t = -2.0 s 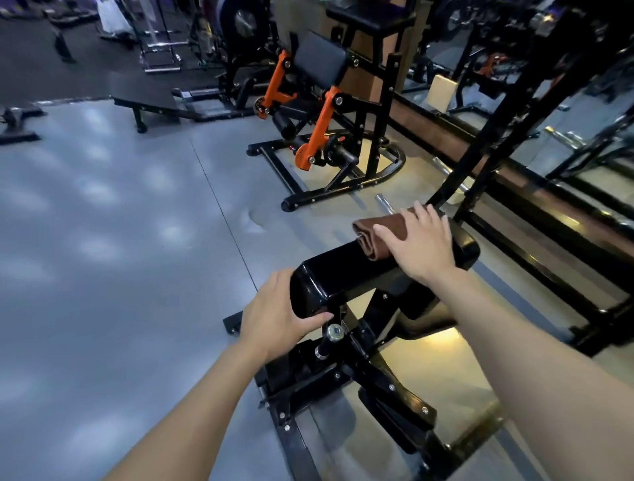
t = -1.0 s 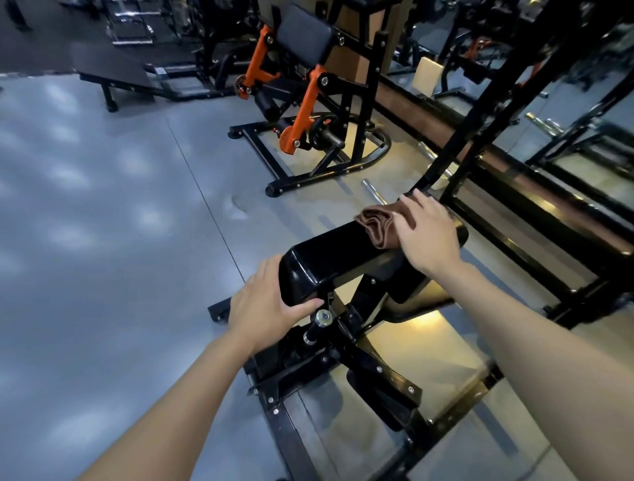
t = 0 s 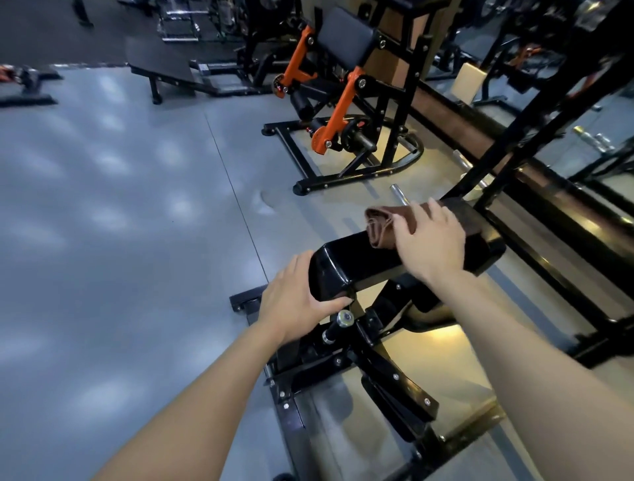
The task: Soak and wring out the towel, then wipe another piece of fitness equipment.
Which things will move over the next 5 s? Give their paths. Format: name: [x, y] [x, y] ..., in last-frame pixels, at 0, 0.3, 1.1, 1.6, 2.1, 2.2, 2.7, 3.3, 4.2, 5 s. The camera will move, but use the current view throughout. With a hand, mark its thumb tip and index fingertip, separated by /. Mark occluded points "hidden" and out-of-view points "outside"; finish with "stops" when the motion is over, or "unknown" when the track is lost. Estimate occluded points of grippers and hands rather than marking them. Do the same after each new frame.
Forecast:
brown towel: [393, 225] [330, 264] [327, 255] [315, 280] [412, 239] [394, 247] [454, 367] outside [417, 388] [357, 349]
left hand: [351, 297]/[321, 254] [350, 303]/[323, 262] [303, 340]/[277, 302] [300, 336]/[276, 300] [368, 289]/[320, 232] [364, 285]/[322, 235] [409, 376]/[396, 359] outside [354, 379]/[331, 341] [337, 352]/[314, 318]
right hand: [400, 211]/[412, 202] [323, 253]/[347, 221] [284, 303]/[287, 271] [284, 323]/[285, 297] [378, 241]/[378, 223] [367, 254]/[362, 235] [481, 336]/[459, 336] [478, 472]/[461, 464] [407, 386]/[412, 365] [349, 353]/[353, 329]

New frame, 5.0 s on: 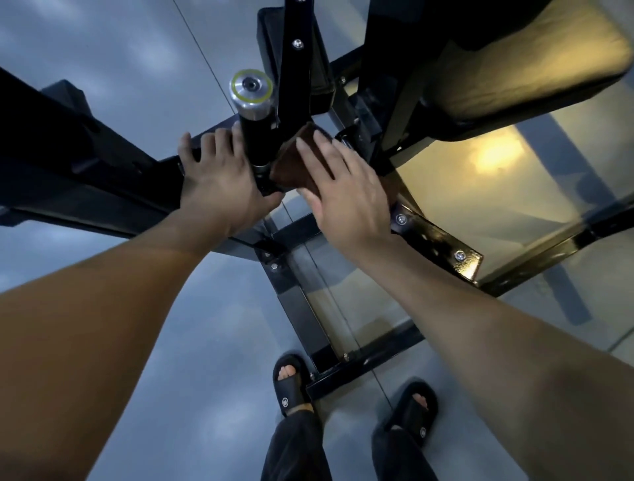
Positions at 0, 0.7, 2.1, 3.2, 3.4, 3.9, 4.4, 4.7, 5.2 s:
brown towel: [322, 177] [357, 198] [427, 256] [347, 190] [427, 241] [391, 211] [346, 186] [417, 241] [424, 243]
right hand: [305, 187]/[310, 139] [340, 204]/[359, 166] [394, 245]/[419, 208] [306, 174]/[340, 140] [384, 229]/[416, 192] [352, 190]/[376, 166] [298, 176]/[329, 142] [373, 234]/[402, 195] [380, 236]/[410, 195]

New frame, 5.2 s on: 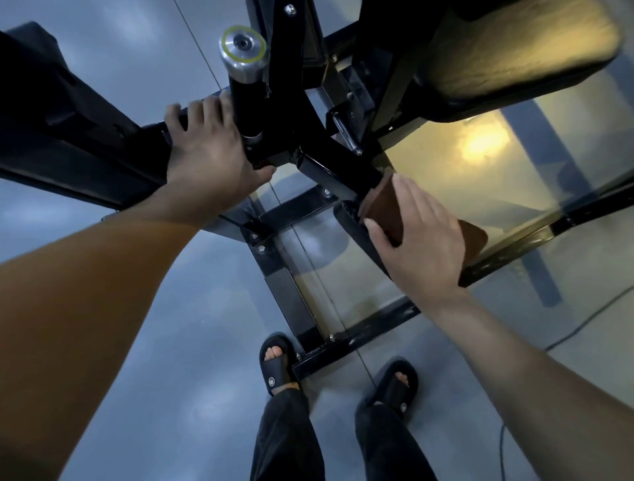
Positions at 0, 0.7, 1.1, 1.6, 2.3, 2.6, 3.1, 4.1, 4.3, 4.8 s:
brown towel: [414, 220] [423, 234] [376, 203] [353, 177] [361, 189] [351, 183] [351, 177] [456, 252] [463, 309] [372, 381]
left hand: [272, 163]/[219, 102] [274, 163]/[218, 99] [273, 164]/[214, 103] [274, 162]/[216, 100] [274, 165]/[220, 99] [273, 164]/[220, 99] [273, 164]/[221, 99] [306, 252]/[273, 211] [355, 318]/[346, 305] [351, 374]/[370, 393]
right hand: [371, 213]/[402, 172] [383, 225]/[420, 184] [332, 200]/[358, 149] [318, 184]/[340, 131] [360, 141]/[356, 135] [354, 164]/[363, 133] [337, 174]/[348, 136] [446, 257]/[460, 216] [472, 279]/[475, 258] [398, 353]/[372, 348]

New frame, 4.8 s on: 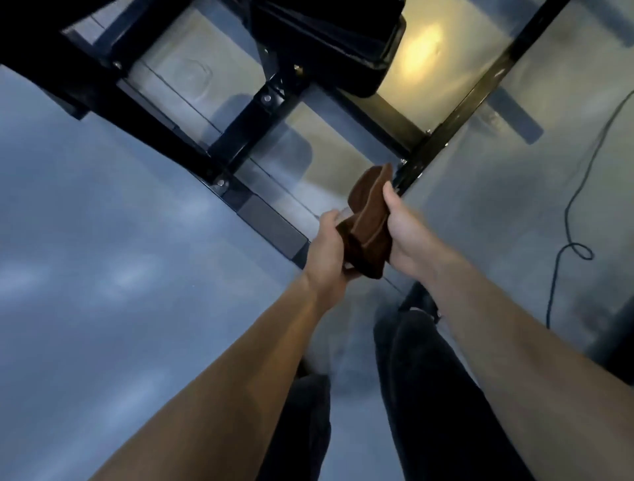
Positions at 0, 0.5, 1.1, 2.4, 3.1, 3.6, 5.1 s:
brown towel: [368, 223] [370, 243] [363, 198] [373, 182] [365, 195] [372, 183] [367, 186]
left hand: [340, 215]/[368, 230] [363, 246]/[365, 240] [350, 191]/[361, 188] [345, 157]/[346, 151] [351, 188]/[353, 189] [356, 172]/[356, 170] [358, 192]/[364, 180]
right hand: [384, 181]/[359, 202] [382, 221]/[369, 233] [375, 176]/[373, 174] [398, 168]/[391, 173] [382, 200]/[385, 173] [392, 178]/[388, 177] [365, 196]/[370, 188]

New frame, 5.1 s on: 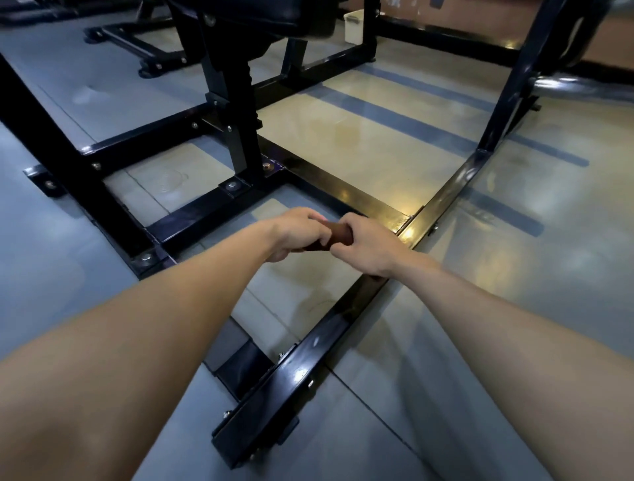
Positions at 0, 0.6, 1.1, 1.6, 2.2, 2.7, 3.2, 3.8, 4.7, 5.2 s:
brown towel: [335, 235] [277, 258] [296, 405] [340, 331] [339, 323] [325, 323] [301, 355] [331, 325] [261, 422] [276, 389]
left hand: [321, 242]/[330, 230] [278, 248]/[269, 255] [256, 363]/[269, 351] [260, 398]/[252, 359] [257, 444]/[241, 400] [259, 462]/[231, 414] [257, 470]/[238, 424] outside/[239, 430] [233, 473]/[237, 427] outside/[237, 425]
right hand: [332, 248]/[340, 239] [283, 284]/[288, 272] [257, 366]/[274, 409] [331, 344]/[341, 312] [351, 339]/[339, 300] [342, 340]/[323, 307] [328, 373]/[298, 336] [344, 345]/[333, 307] [282, 439]/[259, 388] [295, 411]/[282, 363]

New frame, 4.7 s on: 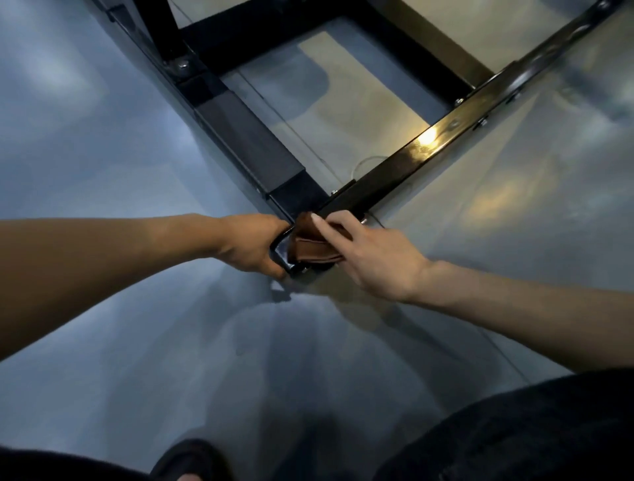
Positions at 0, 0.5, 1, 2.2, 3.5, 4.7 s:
brown towel: [319, 239] [336, 214] [393, 167] [365, 183] [419, 154] [448, 140]
left hand: [288, 278]/[288, 247] [297, 285]/[288, 246] [299, 286]/[292, 244] [334, 229]/[302, 206] [325, 252]/[326, 188] [330, 254]/[332, 187]
right hand: [338, 257]/[320, 209] [353, 236]/[344, 191] [401, 188]/[404, 148] [380, 202]/[371, 159] [431, 169]/[416, 134] [461, 140]/[449, 111]

